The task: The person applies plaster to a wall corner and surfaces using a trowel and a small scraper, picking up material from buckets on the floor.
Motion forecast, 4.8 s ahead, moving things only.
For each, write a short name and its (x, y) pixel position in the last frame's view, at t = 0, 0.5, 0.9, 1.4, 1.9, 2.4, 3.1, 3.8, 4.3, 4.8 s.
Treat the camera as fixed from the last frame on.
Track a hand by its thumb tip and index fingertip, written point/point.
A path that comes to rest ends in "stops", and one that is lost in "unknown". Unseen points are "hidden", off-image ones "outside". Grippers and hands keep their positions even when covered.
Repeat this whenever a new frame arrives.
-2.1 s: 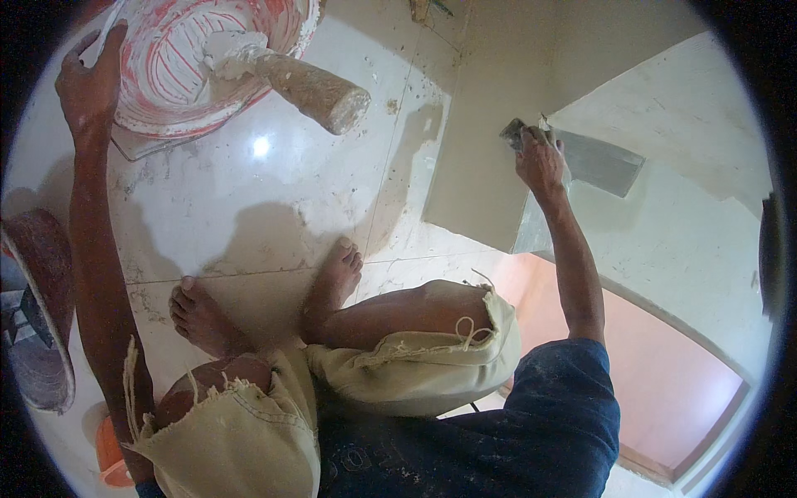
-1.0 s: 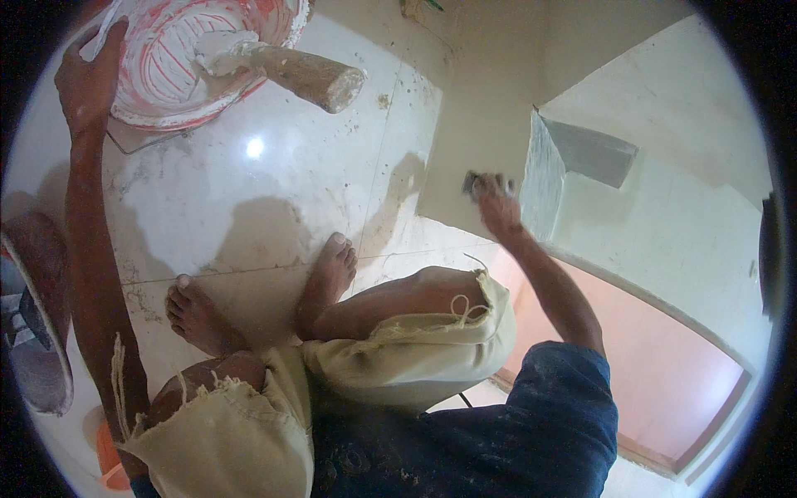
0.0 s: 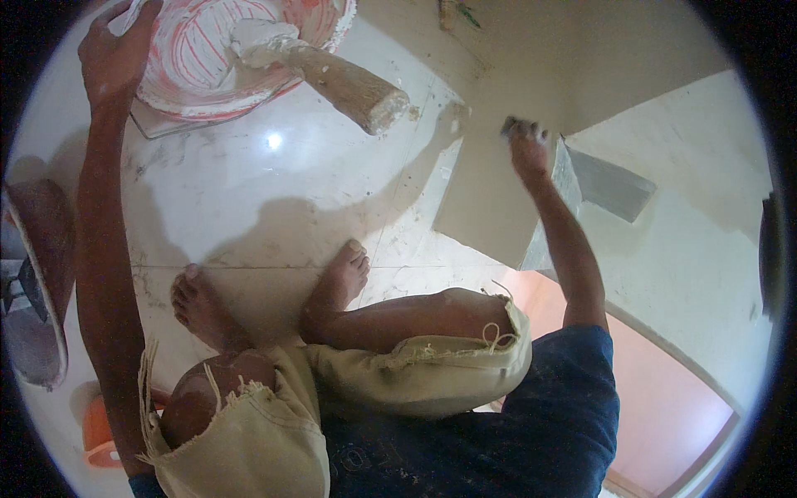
red plaster bucket: (237, 45) (230, 49) (234, 44) (235, 47) (228, 43) (226, 27) (225, 38) hidden hidden (234, 47)
small dark scraper pad: (514, 127) (472, 175) (489, 158) (493, 148) (469, 169) (496, 126) (473, 163) (452, 203) (452, 222) (461, 230)
right hand: (516, 137)/(519, 127) (477, 194)/(475, 178) (494, 176)/(493, 157) (496, 167)/(494, 144) (468, 185)/(468, 174) (496, 142)/(497, 131) (475, 179)/(476, 167) (461, 218)/(457, 203) (464, 232)/(457, 222) (450, 248)/(460, 226)

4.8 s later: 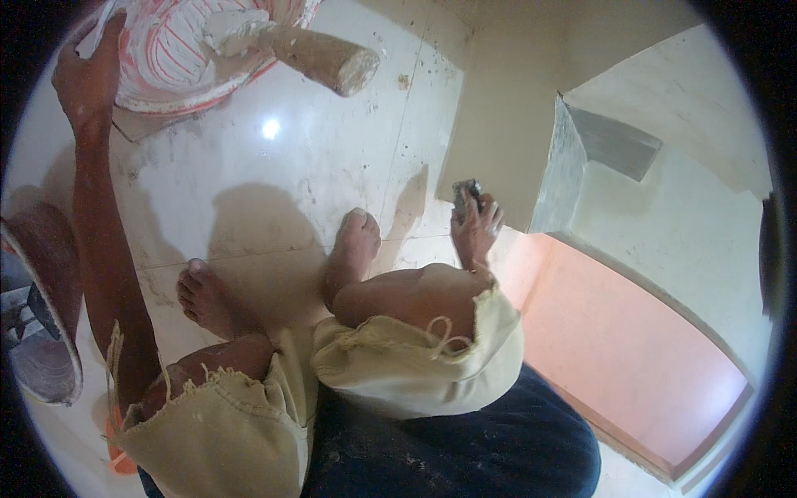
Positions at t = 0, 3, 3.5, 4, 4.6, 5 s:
red plaster bucket: (209, 42) (209, 36) (211, 31) (204, 36) (226, 5) (226, 5)
small dark scraper pad: (467, 195) (533, 79) (495, 110) (501, 135) (533, 74) (560, 49)
right hand: (458, 215)/(465, 192) (531, 95)/(535, 79) (499, 129)/(501, 114) (503, 149)/(505, 134) (542, 90)/(535, 78) (567, 71)/(563, 53)

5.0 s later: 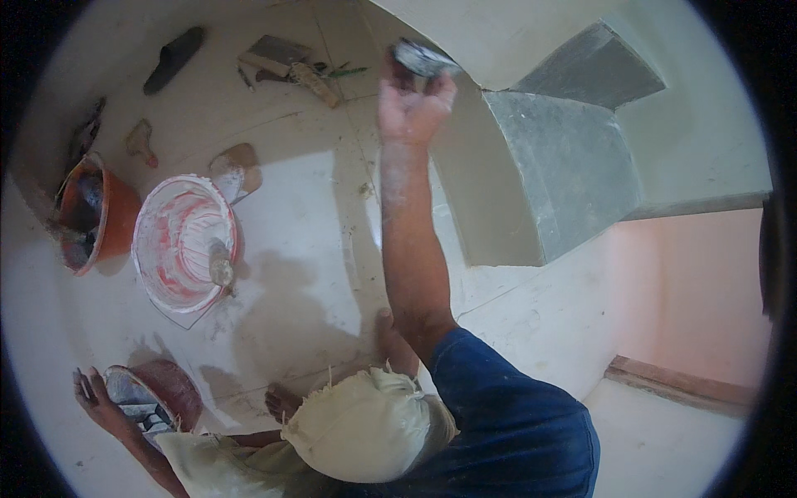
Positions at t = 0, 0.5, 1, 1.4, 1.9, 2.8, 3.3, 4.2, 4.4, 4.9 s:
red plaster bucket: (186, 245) (186, 245) (186, 245) (186, 245) (186, 245) (186, 245) (186, 245) (231, 241) (230, 245) (220, 230)
wooden-handled trowel: (220, 264) (220, 264) (220, 264) (220, 264) (220, 264) (220, 264) (220, 264) (258, 270) (262, 272) (339, 257)
small dark scraper pad: (423, 60) (457, 78) (462, 79) (457, 111) (460, 57) (491, 75) (390, 182) (336, 252) stops
right hand: (446, 72)/(435, 57) (470, 92)/(454, 75) (469, 93)/(451, 75) (443, 110)/(468, 111) (416, 67)/(464, 68) (446, 70)/(485, 78) (403, 186)/(379, 168) (271, 309)/(280, 256) (297, 306)/(290, 262) (392, 275)/(384, 244)

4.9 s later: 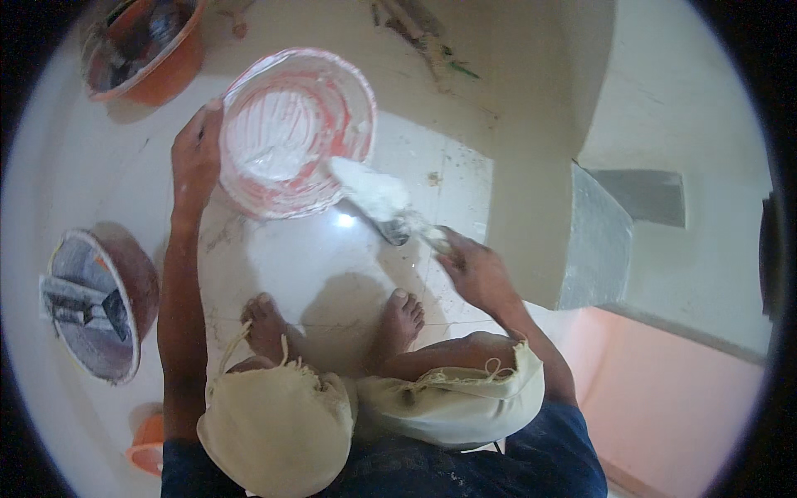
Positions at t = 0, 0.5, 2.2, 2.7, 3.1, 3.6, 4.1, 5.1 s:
red plaster bucket: (296, 133) (308, 148) (246, 117) stops
wooden-handled trowel: (413, 222) (408, 203) (613, 213) (611, 198) (608, 202) (615, 206) (620, 204) (626, 207)
left hand: (215, 105)/(225, 109) (274, 106)/(269, 115) (144, 134)/(145, 129) (121, 204)/(119, 200) (130, 221)/(127, 216) (147, 235)/(141, 228) (162, 242)/(154, 233) (200, 245)/(186, 235)
right hand: (443, 258)/(446, 228) (456, 233)/(453, 193) (611, 237)/(619, 225) (613, 220)/(618, 207) (609, 224)/(614, 210) (614, 225)/(619, 212) (623, 222)/(626, 209) (630, 228)/(634, 214)

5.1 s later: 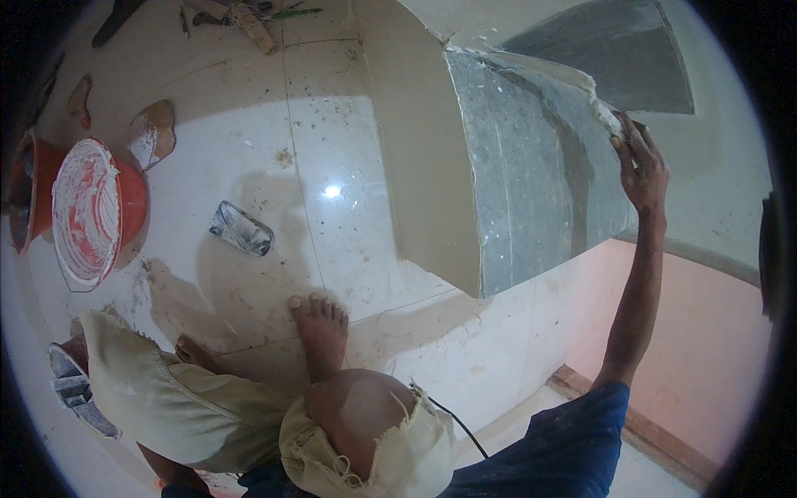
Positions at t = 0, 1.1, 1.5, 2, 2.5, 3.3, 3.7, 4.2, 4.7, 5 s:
wooden-handled trowel: (595, 105) (572, 88) (573, 101) (580, 100) (587, 96) (397, 236) (165, 197) (177, 216) (346, 240) (373, 145)
left hand: (101, 333)/(100, 322) (105, 336)/(104, 326) (99, 326)/(109, 321) (105, 331)/(107, 323) (109, 334)/(109, 326) (74, 294)/(87, 278) (79, 258)/(86, 244) (79, 251)/(84, 240) (77, 259)/(86, 244) (42, 298)/(56, 289)
right hand: (616, 138)/(619, 114) (586, 122)/(590, 98) (592, 132)/(593, 109) (600, 136)/(601, 113) (604, 128)/(605, 106) (399, 263)/(405, 205) (210, 213)/(182, 192) (187, 235)/(196, 229) (337, 286)/(340, 253) (378, 158)/(343, 142)

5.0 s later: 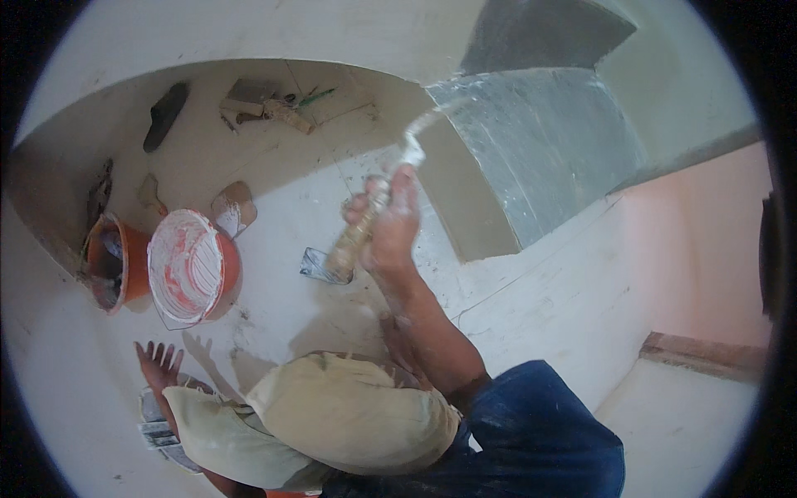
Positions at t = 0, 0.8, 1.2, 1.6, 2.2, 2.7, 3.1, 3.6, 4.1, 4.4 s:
wooden-handled trowel: (405, 162) (398, 116) (406, 104) (397, 102) (398, 95) (401, 104) (400, 119) (366, 106) (398, 106) (387, 119)
left hand: (137, 345)/(151, 342) (88, 334)/(81, 305) (98, 323)/(91, 301) stops
right hand: (410, 167)/(386, 167) (405, 132)/(367, 132) (403, 101)/(377, 105) (391, 96)/(365, 106) (398, 91)/(372, 97) (397, 95)/(375, 99) (392, 117)/(368, 131) (364, 112)/(338, 127) (388, 109)/(367, 118) (377, 123)/(358, 133)

